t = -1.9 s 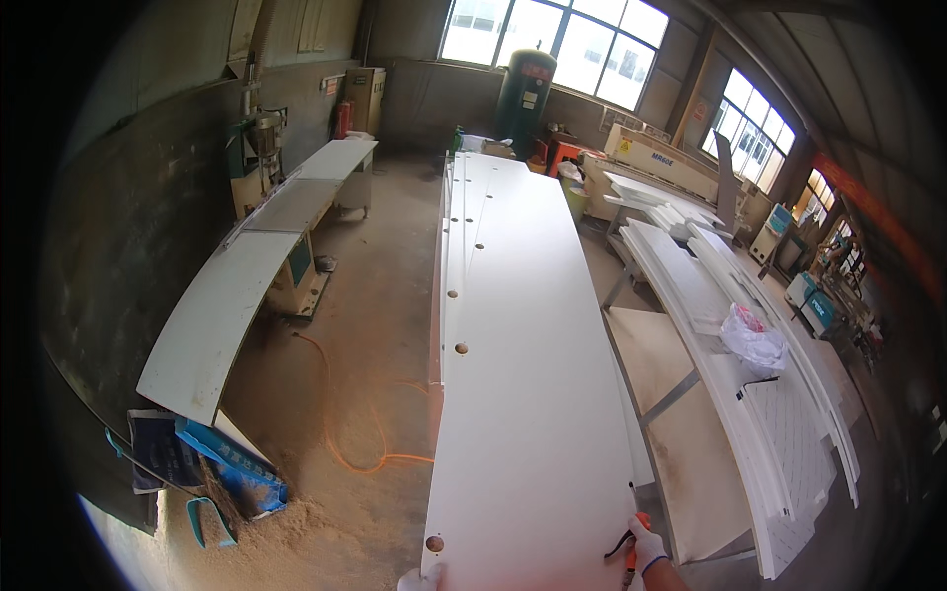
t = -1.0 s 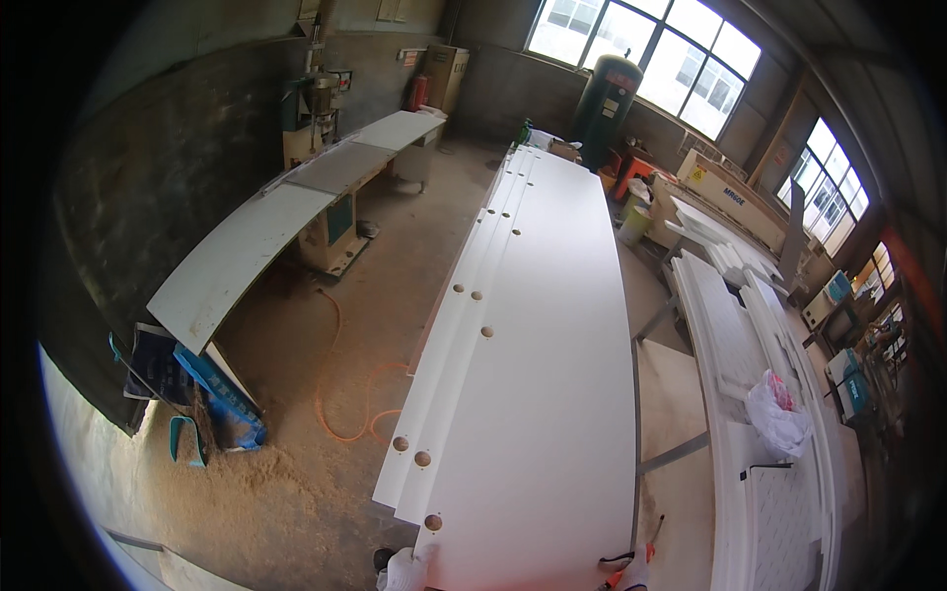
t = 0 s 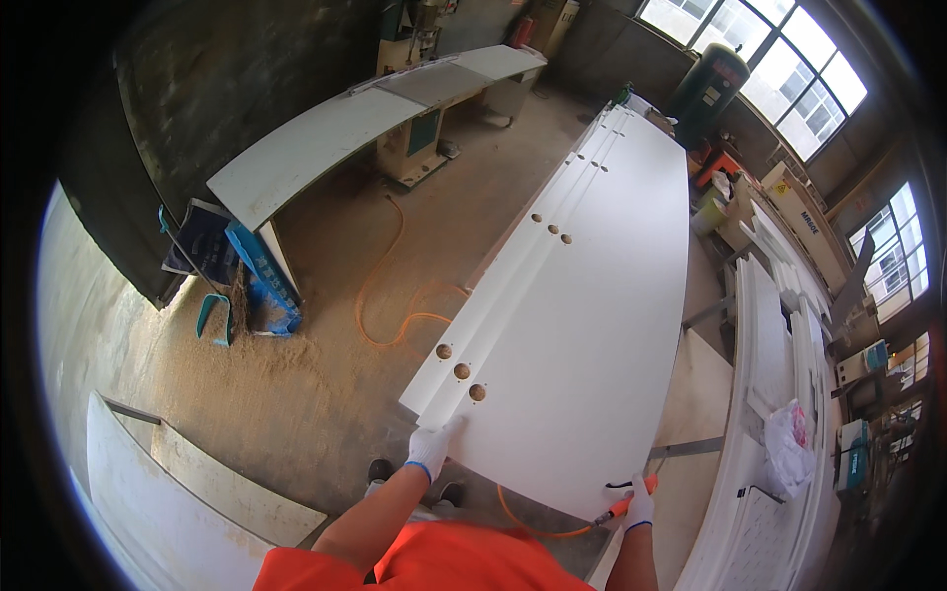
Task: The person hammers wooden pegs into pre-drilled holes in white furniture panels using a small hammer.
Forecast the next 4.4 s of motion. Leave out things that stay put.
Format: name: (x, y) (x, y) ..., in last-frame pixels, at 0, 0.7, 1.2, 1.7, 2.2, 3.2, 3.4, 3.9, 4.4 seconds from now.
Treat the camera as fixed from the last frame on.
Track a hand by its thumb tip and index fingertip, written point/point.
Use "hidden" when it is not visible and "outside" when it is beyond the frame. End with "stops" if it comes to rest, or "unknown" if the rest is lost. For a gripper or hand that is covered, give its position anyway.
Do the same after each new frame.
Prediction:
orange air blow gun: (633, 498) (621, 493) (624, 492) (609, 492) (606, 477) (464, 384) (490, 407) (440, 346) (495, 220)
long white drilled panel 1: (617, 251) (621, 255) (622, 253) (613, 233) (599, 233) (626, 264) stops
long white drilled panel 2: (553, 230) (553, 230) (560, 226) (548, 196) (533, 195) (558, 224) stops
long white drilled panel 3: (537, 220) (537, 220) (544, 216) (532, 186) (517, 185) (512, 195) (564, 236) stops
left hand: (457, 418)/(452, 433) (451, 421)/(445, 424) (411, 386)/(427, 394) (379, 363)/(400, 369) (379, 364)/(394, 379) (391, 361)/(387, 365) (368, 353)/(368, 360) (325, 238)/(326, 246) (362, 167)/(354, 167)
right hand: (637, 474)/(632, 482) (622, 476)/(621, 481) (622, 477)/(625, 477) (608, 478)/(610, 480) (608, 462)/(613, 462) (464, 394)/(479, 397) (480, 421)/(498, 435) (436, 336)/(429, 347) (487, 214)/(484, 226)

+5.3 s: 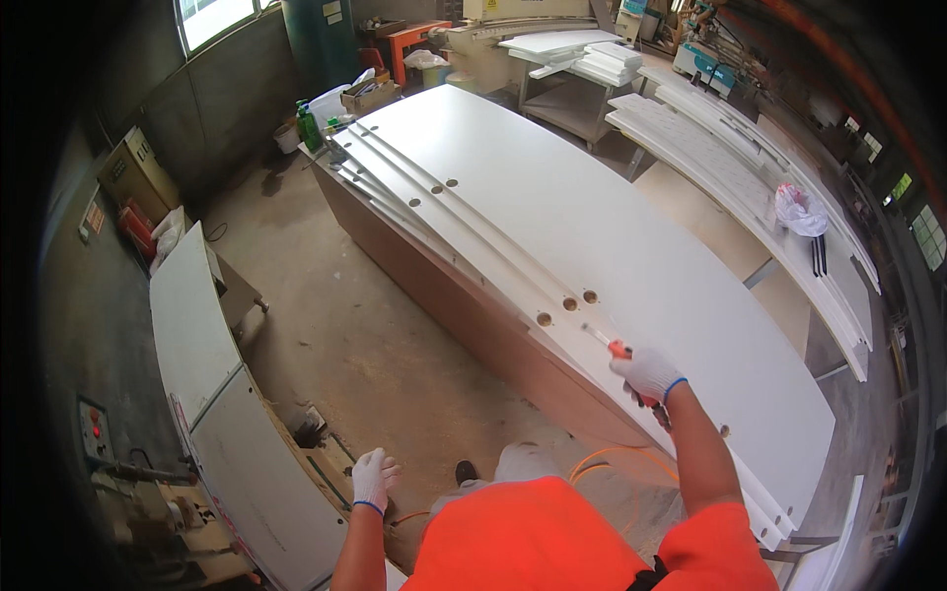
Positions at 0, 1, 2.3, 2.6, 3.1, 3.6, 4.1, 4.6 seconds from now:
orange air blow gun: (621, 355) (462, 192) (394, 141) (464, 166) (421, 187) (446, 205) (436, 208) (425, 213)
long white drilled panel 1: (621, 259) (516, 150) (473, 132) (499, 140) (500, 145) (498, 144) (497, 153) (557, 198)
long white drilled panel 2: (550, 287) (456, 212) (440, 215) (477, 247) (485, 264) (491, 274) (495, 291) (541, 336)
long white drilled panel 3: (525, 300) (525, 300) (525, 300) (525, 300) (525, 300) (525, 300) (480, 333) (522, 366)
left hand: (381, 451)/(383, 455) (383, 146)/(380, 147) (377, 130)/(384, 122) (386, 132)/(385, 127) (388, 132)/(385, 129) (376, 134)/(374, 130) (349, 144)/(349, 149) (353, 166)/(359, 168)
right hand: (616, 372)/(625, 382) (454, 195)/(464, 197) (397, 133)/(408, 145) (453, 163)/(470, 173) (423, 180)/(440, 188) (434, 205)/(448, 215) (427, 212)/(451, 200) (421, 219)/(444, 208)

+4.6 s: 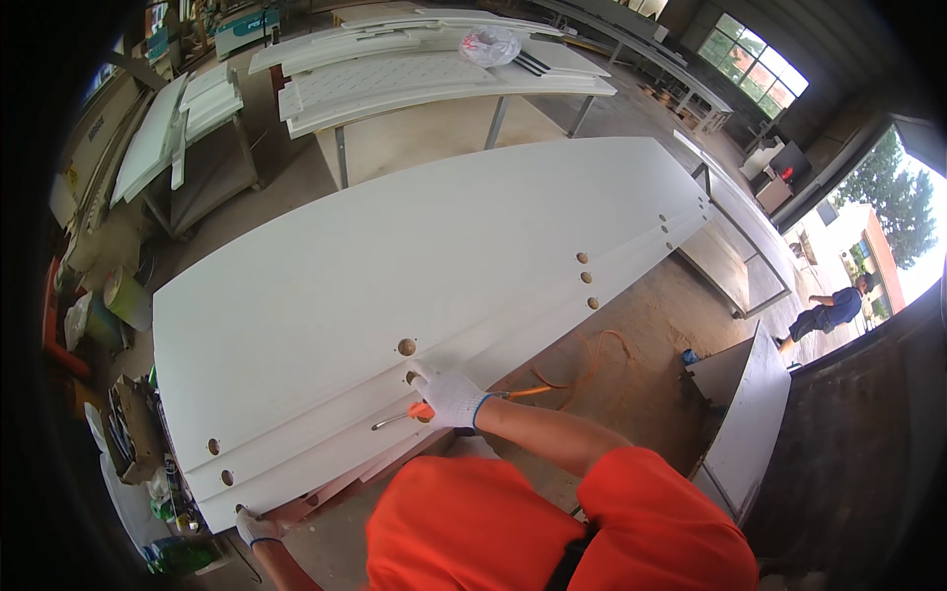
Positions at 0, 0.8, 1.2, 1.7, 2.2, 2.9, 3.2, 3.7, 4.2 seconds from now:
orange air blow gun: (422, 411) (513, 389) (503, 409) (632, 286) (450, 378) (302, 442) (474, 382) (670, 384) (713, 343)
long white drilled panel 1: (459, 244) (425, 244) stops
long white drilled panel 2: (496, 329) (464, 336) stops
long white drilled panel 3: (507, 358) (476, 367) stops
left hand: (242, 506)/(246, 496) (323, 427)/(303, 399) (369, 404)/(346, 371) (370, 406)/(347, 374) (382, 407)/(352, 378) (280, 488)/(247, 481) (294, 516)/(259, 508) (367, 423)/(343, 388) (438, 359)/(413, 322)
right hand: (433, 417)/(422, 384) (516, 391)/(525, 374) (524, 415)/(531, 399) (637, 296)/(644, 298) (463, 371)/(468, 355) (317, 461)/(326, 439) (477, 401)/(496, 396) (651, 378)/(659, 381) (702, 339)/(705, 344)

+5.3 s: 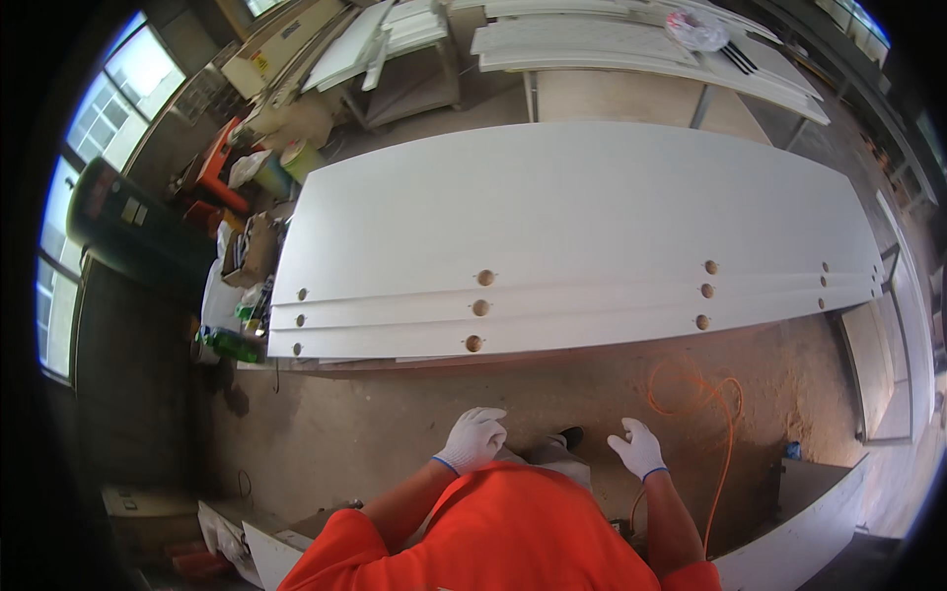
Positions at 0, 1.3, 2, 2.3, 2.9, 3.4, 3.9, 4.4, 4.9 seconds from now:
small wooden-handled hammer: hidden hidden (317, 426) (346, 453) (336, 424) (280, 407) (307, 395) (325, 377) (331, 374)
left hand: (500, 439)/(499, 437) (268, 359)/(261, 343) (276, 383)/(276, 374) (289, 324)/(289, 317) (259, 368)/(274, 350) (261, 393)/(272, 382) (303, 354)/(308, 355) (320, 348)/(321, 347) (318, 351)/(319, 349)
right hand: (619, 441)/(635, 424) (320, 398)/(330, 370) (333, 394)/(328, 399) (370, 435)/(360, 445) (332, 400)/(337, 394) (272, 392)/(275, 397) (298, 409)/(302, 410) (315, 401)/(326, 407) (323, 394)/(338, 405)

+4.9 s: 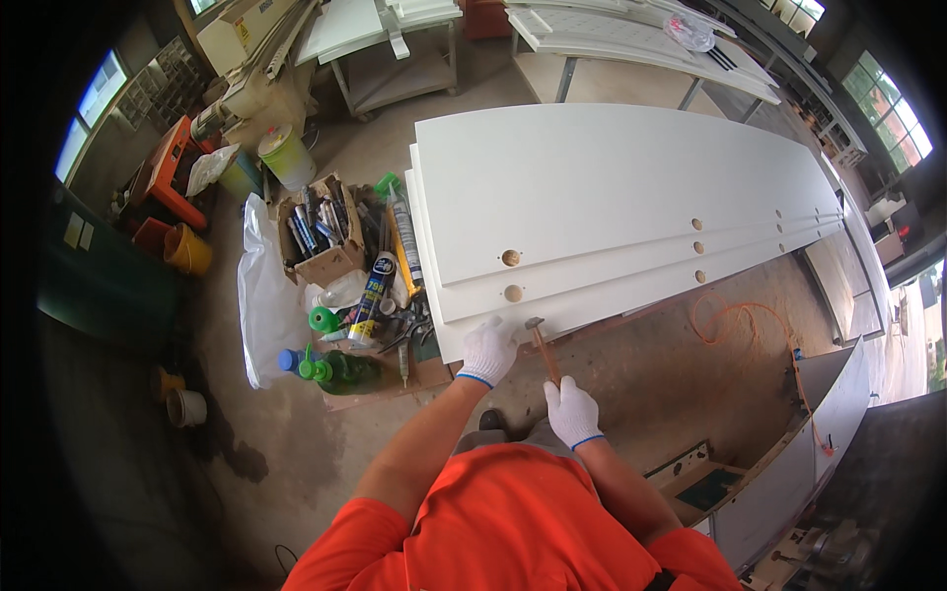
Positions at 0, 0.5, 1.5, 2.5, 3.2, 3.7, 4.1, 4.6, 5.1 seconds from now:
small wooden-handled hammer: (546, 356) (544, 359) (542, 356) (528, 356) (522, 357) (559, 344) (550, 311) (546, 307) (546, 304)
left hand: (515, 335)/(512, 333) (515, 333)/(512, 332) (489, 342)/(494, 336) (490, 339)/(493, 335) (476, 332)/(476, 320) (514, 289)/(513, 287) (508, 292)/(508, 293) stops
right hand: (548, 383)/(562, 391) (545, 385)/(559, 392) (543, 381)/(560, 389) (526, 388)/(542, 395) (528, 385)/(546, 392) (558, 377)/(570, 382) (560, 343)/(571, 351) (554, 340)/(568, 347) (554, 336)/(570, 340)

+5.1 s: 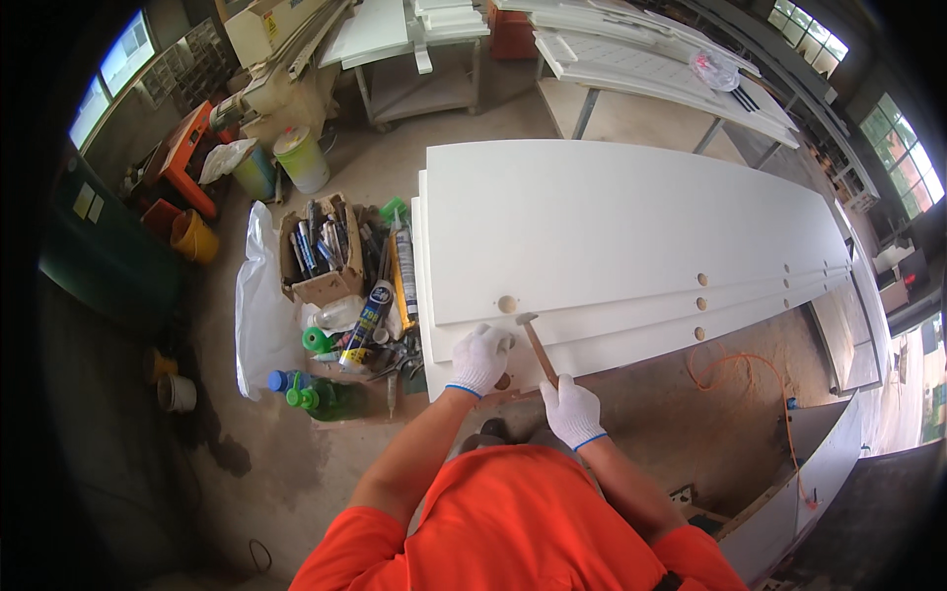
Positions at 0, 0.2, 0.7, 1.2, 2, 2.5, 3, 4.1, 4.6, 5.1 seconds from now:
small wooden-handled hammer: (540, 352) (543, 359) (529, 354) (522, 360) (520, 365) (553, 342) (540, 321) (531, 320) (523, 326) (517, 325)
left hand: (504, 339)/(506, 338) (490, 337)/(492, 335) (487, 341)/(486, 343) (485, 340)/(485, 339) (472, 314)/(470, 307) (503, 299)/(504, 300) (507, 303)/(507, 302) (485, 305)/(485, 305) (485, 303)/(485, 303) (472, 298)/(473, 294)
right hand: (544, 384)/(560, 389) (545, 385)/(562, 391) (533, 387)/(548, 394) (524, 392)/(539, 397) (522, 391)/(540, 397) (550, 376)/(564, 384) (544, 351)/(557, 361) (531, 353)/(546, 361) (525, 353)/(541, 362) (523, 354)/(541, 359)

